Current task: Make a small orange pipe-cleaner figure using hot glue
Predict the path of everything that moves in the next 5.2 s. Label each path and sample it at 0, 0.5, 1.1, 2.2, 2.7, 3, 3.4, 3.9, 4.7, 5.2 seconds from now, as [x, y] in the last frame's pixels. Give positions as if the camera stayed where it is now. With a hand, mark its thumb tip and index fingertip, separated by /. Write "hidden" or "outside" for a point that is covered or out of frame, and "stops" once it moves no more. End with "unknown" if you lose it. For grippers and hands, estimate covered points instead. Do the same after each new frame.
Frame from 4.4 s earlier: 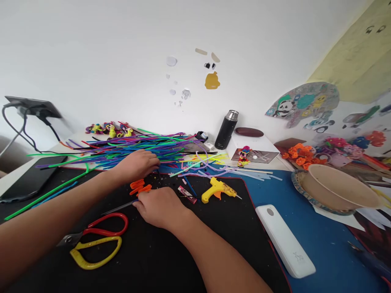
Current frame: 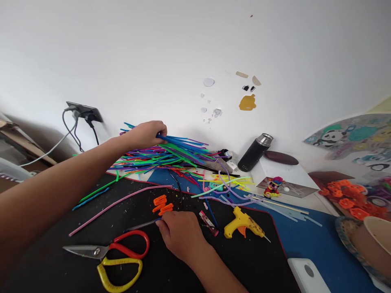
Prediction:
small bunch of blue pipe cleaners: [162, 137] [160, 125] [157, 150] hidden hidden hidden hidden hidden hidden hidden
pile of multicolored pipe cleaners: [165, 155] [164, 155] [163, 163] [165, 166] stops
left hand: [165, 142]/[163, 139] [164, 129]/[164, 129] [165, 151]/[167, 147] [161, 182]/[168, 176] [157, 172]/[161, 171] unknown

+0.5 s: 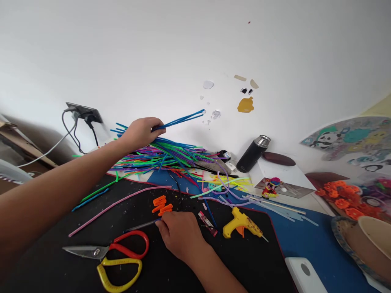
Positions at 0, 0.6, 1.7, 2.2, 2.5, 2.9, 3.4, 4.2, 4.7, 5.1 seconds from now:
small bunch of blue pipe cleaners: [160, 127] [157, 151] hidden hidden hidden hidden hidden hidden hidden hidden
pile of multicolored pipe cleaners: [164, 156] [163, 164] [165, 167] stops
left hand: [164, 130]/[164, 131] [164, 152]/[167, 148] [161, 182]/[167, 177] [157, 173]/[161, 172] unknown

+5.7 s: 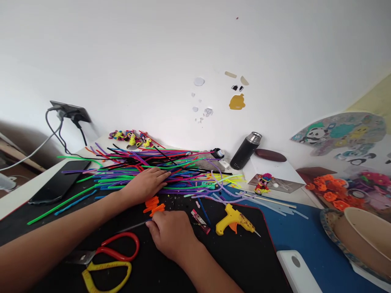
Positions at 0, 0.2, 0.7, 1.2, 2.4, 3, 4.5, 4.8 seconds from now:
left hand: [166, 182]/[173, 175] [165, 172]/[169, 165] [164, 160]/[167, 156] [165, 159]/[170, 157] [168, 179]/[173, 172] [171, 172]/[175, 171] [159, 180]/[171, 169] [161, 167]/[169, 157]

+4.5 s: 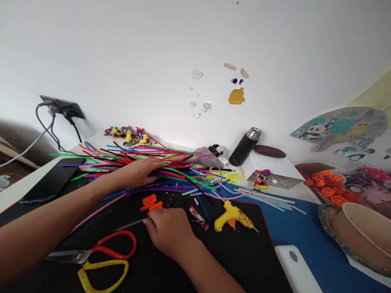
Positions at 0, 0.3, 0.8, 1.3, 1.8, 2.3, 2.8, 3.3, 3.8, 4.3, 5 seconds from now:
left hand: [156, 177]/[169, 166] [158, 164]/[167, 154] [165, 160]/[169, 157] [165, 167]/[167, 156] [158, 164]/[162, 164] [160, 164]/[164, 158] [148, 176]/[147, 178] [146, 191]/[146, 194] [151, 201]/[149, 202] [149, 186]/[150, 186] [159, 169]/[162, 166]
right hand: [144, 222]/[151, 222] [144, 222]/[152, 221] [144, 222]/[151, 221] [145, 222]/[152, 221] [146, 222]/[152, 222] [146, 221]/[152, 222] [148, 218]/[154, 222] [171, 190]/[173, 201] [170, 191]/[172, 202] [161, 200]/[166, 210] [145, 218]/[154, 217]

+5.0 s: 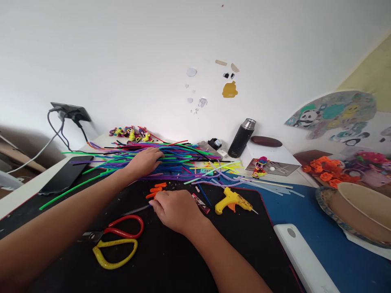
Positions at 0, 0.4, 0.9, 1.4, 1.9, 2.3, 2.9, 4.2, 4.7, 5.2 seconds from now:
long orange pipe cleaner: hidden hidden hidden hidden hidden hidden hidden [168, 140] [150, 89] [170, 146]
left hand: [161, 161]/[164, 160] [169, 155]/[169, 156] [161, 153]/[164, 151] [161, 140]/[166, 137] [162, 147]/[162, 143] [164, 140]/[163, 141] [166, 144]/[166, 153] [170, 140]/[170, 141] [146, 82]/[142, 80] [150, 135]/[147, 136]
right hand: [150, 202]/[158, 203] [148, 207]/[156, 207] [145, 210]/[154, 209] [147, 210]/[155, 210] [147, 211]/[155, 211] [148, 211]/[155, 211] [148, 209]/[155, 212] [148, 210]/[155, 210] [148, 210]/[155, 212] [153, 194]/[154, 204]

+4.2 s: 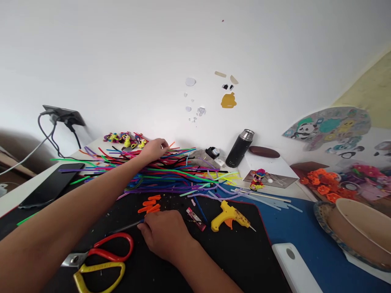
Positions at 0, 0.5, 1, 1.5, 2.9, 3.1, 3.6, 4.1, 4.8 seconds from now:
long orange pipe cleaner: [165, 148] [148, 99] [167, 158] [173, 174] [176, 184] [169, 188] [176, 182] [162, 202] [155, 208]
pile of multicolored pipe cleaners: [150, 169] [140, 173] stops
left hand: [168, 149]/[167, 150] [144, 93]/[140, 91] [146, 146]/[142, 149] [149, 160]/[147, 161] [165, 170]/[161, 172] [164, 169]/[159, 171] [165, 170]/[160, 171] stops
right hand: [139, 227]/[147, 227] [139, 228]/[147, 228] [146, 210]/[147, 221] [183, 176]/[177, 182] [182, 179]/[180, 187] [174, 183]/[172, 193] [182, 179]/[177, 184] [168, 187]/[164, 202] [156, 195]/[157, 209]

